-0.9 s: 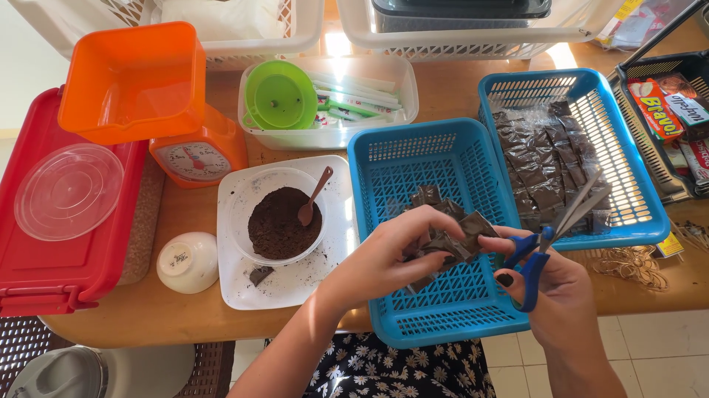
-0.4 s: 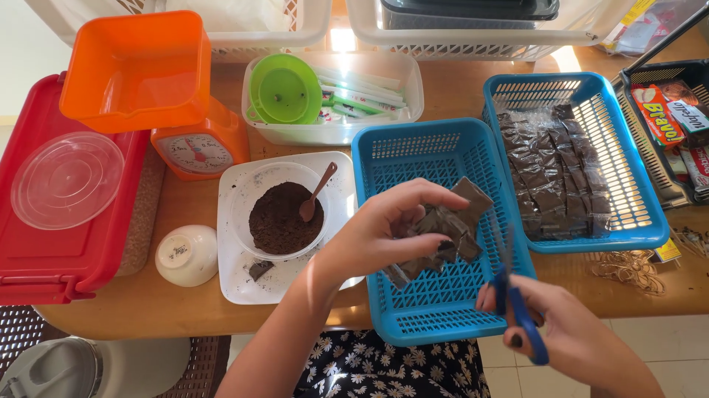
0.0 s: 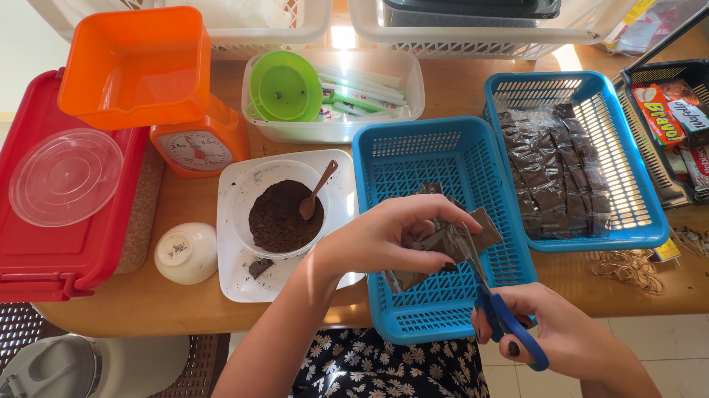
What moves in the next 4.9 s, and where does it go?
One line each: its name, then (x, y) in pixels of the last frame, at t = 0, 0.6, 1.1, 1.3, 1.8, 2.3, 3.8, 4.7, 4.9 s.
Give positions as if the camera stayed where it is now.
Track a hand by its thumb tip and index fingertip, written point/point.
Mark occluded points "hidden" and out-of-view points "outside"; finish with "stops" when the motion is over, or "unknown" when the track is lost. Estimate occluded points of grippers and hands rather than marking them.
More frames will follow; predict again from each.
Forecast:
blue-handled scissors: (485, 291) (483, 293) (482, 294) (483, 297) (480, 292) (479, 290) (509, 248) (530, 231) (544, 220)
strip of brown powder sachets: (443, 248) (443, 250) (444, 250) (444, 252) (446, 257) (451, 262) (453, 232) stops
left hand: (452, 263)/(475, 233) (452, 266)/(477, 236) (450, 268)/(474, 236) (451, 268)/(475, 237) (456, 275)/(478, 244) (460, 282)/(485, 248) (454, 247)/(479, 207) (442, 229)/(465, 215) (448, 247)/(461, 222)
right hand: (489, 337)/(482, 340) (487, 338)/(479, 339) (479, 341)/(490, 347) (486, 343)/(489, 349) (489, 342)/(479, 340) (495, 339)/(465, 330) (486, 295)/(463, 266) (500, 274)/(475, 254) (509, 256)/(485, 238)

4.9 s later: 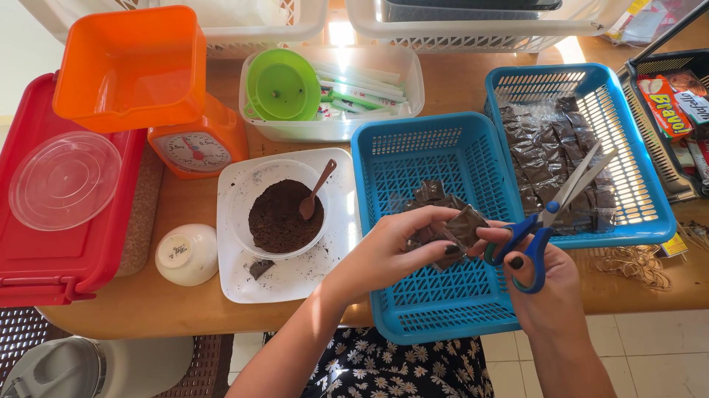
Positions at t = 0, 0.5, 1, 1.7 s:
blue-handled scissors: (547, 217) (527, 234) (481, 282) (478, 283)
right hand: (512, 254)/(487, 235) (511, 277)/(492, 264) (488, 331)/(479, 327) (484, 329)/(480, 328)

